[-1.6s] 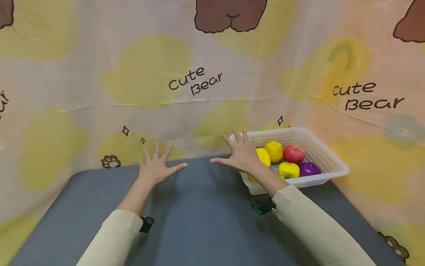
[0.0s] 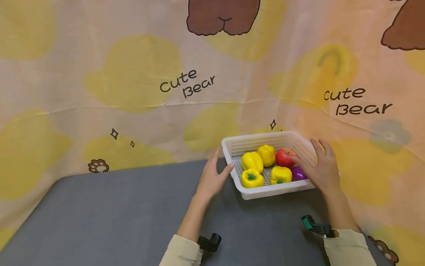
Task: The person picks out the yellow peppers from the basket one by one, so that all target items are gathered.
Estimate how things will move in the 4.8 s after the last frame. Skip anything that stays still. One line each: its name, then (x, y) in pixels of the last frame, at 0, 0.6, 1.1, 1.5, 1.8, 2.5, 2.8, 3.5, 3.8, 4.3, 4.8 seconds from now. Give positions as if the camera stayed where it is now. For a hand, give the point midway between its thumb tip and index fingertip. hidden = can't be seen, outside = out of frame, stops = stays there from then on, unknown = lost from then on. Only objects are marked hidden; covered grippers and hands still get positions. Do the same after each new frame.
white plastic basket: (278, 163) (277, 164) (275, 164) (269, 165) (263, 165) (250, 165) (242, 166) (222, 167) (216, 168) (201, 170) (189, 172)
yellow bell pepper: (252, 179) (252, 179) (249, 179) (242, 180) (236, 180) (222, 180) (212, 181) (194, 183) (187, 184) (172, 186) (161, 189)
yellow bell pepper: (281, 176) (281, 176) (279, 176) (273, 177) (268, 177) (253, 178) (244, 178) (226, 179) (220, 180) (207, 182) (196, 184)
left hand: (223, 156) (234, 165) (231, 166) (223, 168) (218, 168) (201, 169) (192, 170) (172, 172) (164, 173) (149, 176) (136, 178)
right hand: (302, 149) (307, 151) (308, 152) (306, 154) (302, 156) (292, 159) (283, 161) (265, 163) (260, 164) (247, 166) (238, 166)

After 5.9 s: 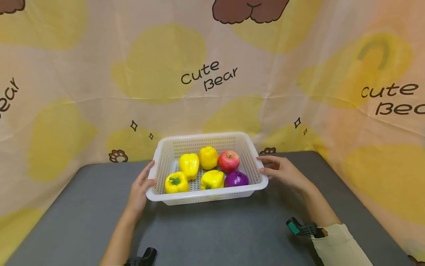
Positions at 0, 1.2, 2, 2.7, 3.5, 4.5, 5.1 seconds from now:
yellow bell pepper: (177, 183) (177, 182) (177, 182) (179, 182) (180, 180) (179, 178) (169, 166)
left hand: (152, 171) (154, 170) (172, 171) (181, 180) (184, 179) (182, 175) (172, 165)

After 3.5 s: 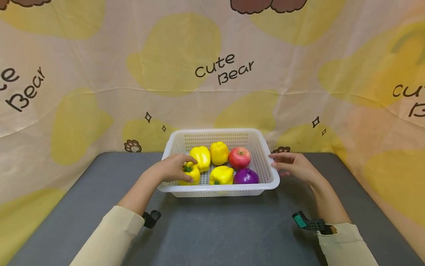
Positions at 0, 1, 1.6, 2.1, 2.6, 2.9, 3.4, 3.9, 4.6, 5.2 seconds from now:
yellow bell pepper: (189, 174) (188, 172) (179, 159) (162, 152) (136, 154) (132, 158) (133, 162) (138, 170) stops
left hand: (193, 173) (191, 170) (182, 158) (164, 152) (137, 154) (132, 158) (134, 162) (138, 167) (142, 167) (136, 167)

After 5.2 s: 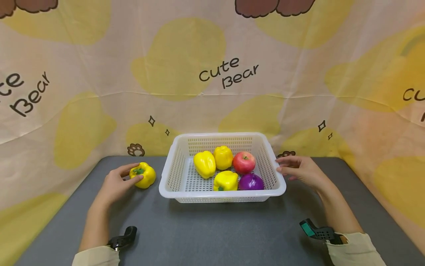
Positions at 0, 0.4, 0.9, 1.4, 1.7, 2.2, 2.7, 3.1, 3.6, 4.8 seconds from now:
yellow bell pepper: (143, 175) (143, 174) (147, 170) (148, 170) (148, 169) (152, 166) (153, 162) stops
left hand: (139, 171) (139, 171) (144, 166) (143, 165) (142, 166) (146, 163) (147, 159) (145, 159) (145, 149) (218, 160)

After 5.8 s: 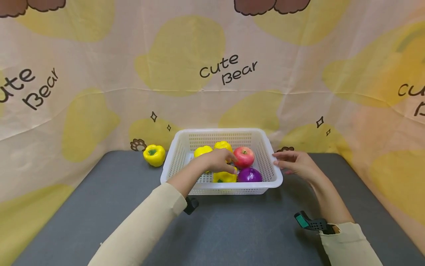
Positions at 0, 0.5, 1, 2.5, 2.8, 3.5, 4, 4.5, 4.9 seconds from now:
yellow bell pepper: (225, 176) (225, 175) (226, 175) (227, 171) (228, 167) (217, 158) (209, 159) (192, 155) (187, 154)
left hand: (235, 169) (236, 171) (235, 172) (228, 171) (230, 166) (215, 155) (204, 154) (185, 150) (183, 151)

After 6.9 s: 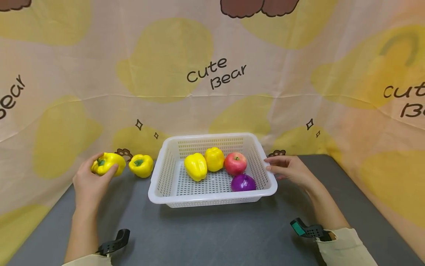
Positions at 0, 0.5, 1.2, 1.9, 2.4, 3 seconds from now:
yellow bell pepper: (110, 164) (113, 170) (117, 174) (115, 174) (116, 172) (118, 166)
left hand: (105, 159) (109, 165) (113, 168) (110, 168) (108, 168) (110, 163)

